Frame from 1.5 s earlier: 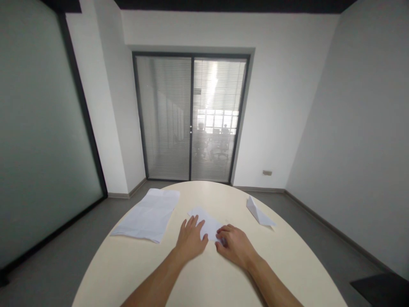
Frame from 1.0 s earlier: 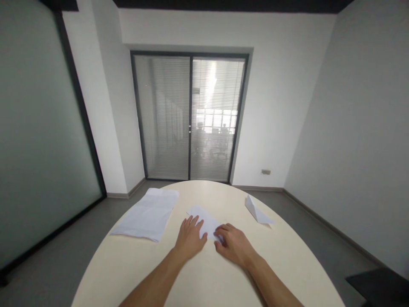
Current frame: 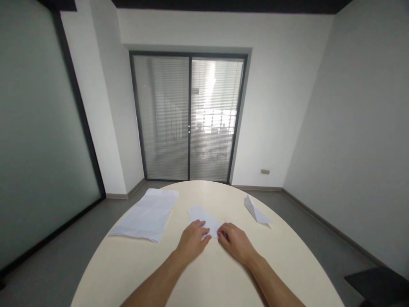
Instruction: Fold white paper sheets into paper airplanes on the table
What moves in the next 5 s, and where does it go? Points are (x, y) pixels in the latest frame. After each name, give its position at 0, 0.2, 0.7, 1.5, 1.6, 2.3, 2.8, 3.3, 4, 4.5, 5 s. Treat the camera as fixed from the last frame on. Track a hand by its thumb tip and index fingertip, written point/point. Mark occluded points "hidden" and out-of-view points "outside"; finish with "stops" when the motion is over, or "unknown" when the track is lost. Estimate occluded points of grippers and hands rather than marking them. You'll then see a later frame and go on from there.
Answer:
folded white paper sheet: (206, 223) (206, 222) (207, 221) (205, 222) (207, 223) (217, 227) stops
left hand: (209, 236)/(210, 231) (209, 235)/(212, 234) (212, 240)/(218, 237) (216, 247)/(220, 237) (217, 247)/(221, 235) (210, 243)/(217, 237) (207, 241)/(212, 235) (206, 237)/(210, 238) (206, 233)/(209, 235) (205, 231)/(208, 234) (201, 230)/(204, 229)
right hand: (220, 233)/(218, 236) (220, 232)/(218, 236) (221, 229)/(219, 233) (219, 230)/(216, 230) (222, 229)/(220, 226) (227, 229)/(231, 219) (230, 227)/(231, 219) (230, 227)/(230, 219) (228, 228)/(230, 219) (227, 230)/(228, 221) (226, 232)/(230, 221)

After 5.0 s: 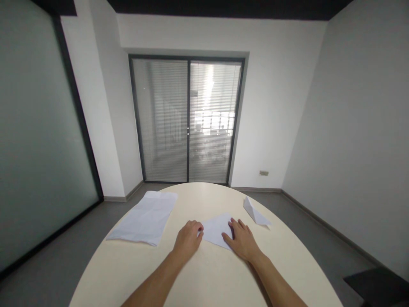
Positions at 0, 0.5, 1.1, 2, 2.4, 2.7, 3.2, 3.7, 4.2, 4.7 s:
left hand: (200, 232)/(203, 231) (203, 233)/(202, 234) (205, 235)/(203, 237) (203, 229)/(197, 234) (205, 234)/(201, 233) (202, 231)/(200, 234) (196, 227)/(195, 230) (194, 227)/(195, 222) (193, 229)/(197, 219) (193, 230)/(198, 217)
right hand: (225, 234)/(229, 223) (225, 233)/(229, 223) (227, 228)/(229, 226) (232, 230)/(230, 226) (232, 228)/(232, 232) (232, 228)/(233, 233) (235, 230)/(232, 228) (235, 233)/(233, 220) (233, 234)/(233, 225) (234, 236)/(231, 219)

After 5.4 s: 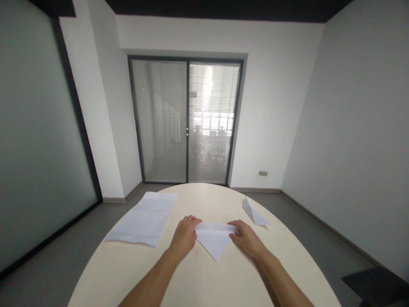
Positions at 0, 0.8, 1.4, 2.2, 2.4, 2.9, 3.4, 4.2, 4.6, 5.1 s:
folded white paper sheet: (215, 239) (215, 243) (216, 238) (216, 234) (216, 232) (217, 230) (215, 224) (213, 227) stops
left hand: (192, 231)/(201, 222) (192, 231)/(197, 234) (194, 231)/(200, 233) (204, 238)/(204, 235) (205, 237)/(205, 235) (199, 228)/(200, 231) (198, 226)/(199, 228) (197, 229)/(197, 229) (197, 231)/(208, 224) (212, 247)/(217, 240)
right hand: (233, 234)/(229, 224) (236, 238)/(225, 235) (227, 239)/(224, 231) (222, 248)/(221, 225) (222, 242)/(221, 225) (227, 237)/(222, 225) (230, 225)/(228, 228) (234, 229)/(231, 216) (229, 232)/(219, 227) (221, 234)/(217, 225)

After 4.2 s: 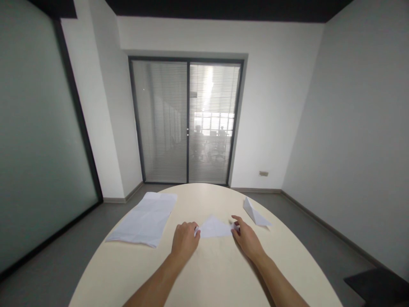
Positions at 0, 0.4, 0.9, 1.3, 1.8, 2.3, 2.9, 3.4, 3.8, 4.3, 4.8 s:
left hand: (198, 230)/(198, 230) (198, 232)/(209, 225) (213, 248)/(218, 241) (215, 262)/(223, 250) (217, 251)/(220, 249) (212, 244)/(214, 242) (209, 238)/(209, 238) (207, 237)/(210, 231) (211, 243)/(212, 231) stops
right hand: (235, 230)/(232, 217) (230, 233)/(220, 229) (221, 235)/(217, 226) (225, 231)/(220, 227) (223, 235)/(216, 230) (223, 234)/(218, 232) (224, 234)/(221, 228) (221, 240)/(218, 229) (225, 231)/(222, 228) (234, 227)/(234, 222) (235, 228)/(233, 219)

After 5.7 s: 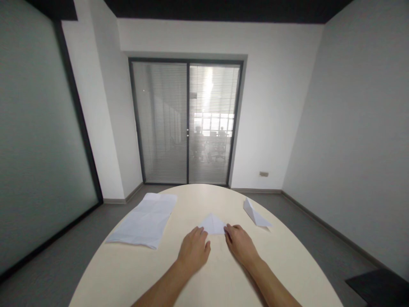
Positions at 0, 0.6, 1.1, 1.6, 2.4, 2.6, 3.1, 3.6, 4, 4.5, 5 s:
left hand: (208, 242)/(208, 235) (203, 239)/(206, 230) (199, 233)/(203, 234) (200, 233)/(202, 236) (213, 245)/(208, 230) (213, 244)/(208, 230) (213, 243)/(210, 231) (206, 237)/(209, 228) (201, 236)/(206, 234) (199, 235)/(205, 232) (197, 232)/(203, 229)
right hand: (227, 233)/(222, 232) (220, 238)/(222, 226) (219, 243)/(219, 227) (223, 235)/(222, 224) (223, 237)/(225, 225) (227, 234)/(228, 225) (227, 234)/(228, 227) (226, 234)/(228, 227) (227, 235)/(226, 227) (226, 234)/(226, 227) (229, 232)/(227, 226)

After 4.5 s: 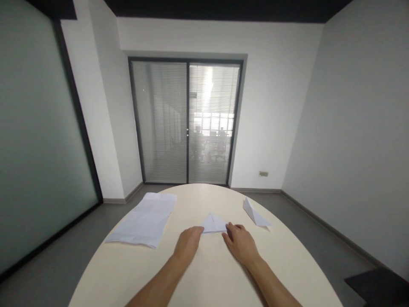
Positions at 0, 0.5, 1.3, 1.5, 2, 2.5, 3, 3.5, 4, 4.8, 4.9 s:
left hand: (199, 234)/(205, 232) (197, 231)/(203, 228) (194, 229)/(201, 227) (194, 229)/(200, 225) (194, 226)/(197, 225) (195, 225)/(197, 223) (203, 227)/(205, 226) (206, 228)/(207, 227) (208, 230)/(207, 227) (198, 226)/(202, 224) (197, 227)/(201, 224)
right hand: (226, 233)/(226, 227) (228, 231)/(227, 226) (232, 226)/(228, 222) (233, 225)/(228, 222) (231, 222)/(228, 219) (229, 222)/(226, 218) (220, 232)/(215, 224) (216, 240)/(208, 228) (217, 242)/(208, 228) (224, 227)/(220, 216) (225, 229)/(218, 224)

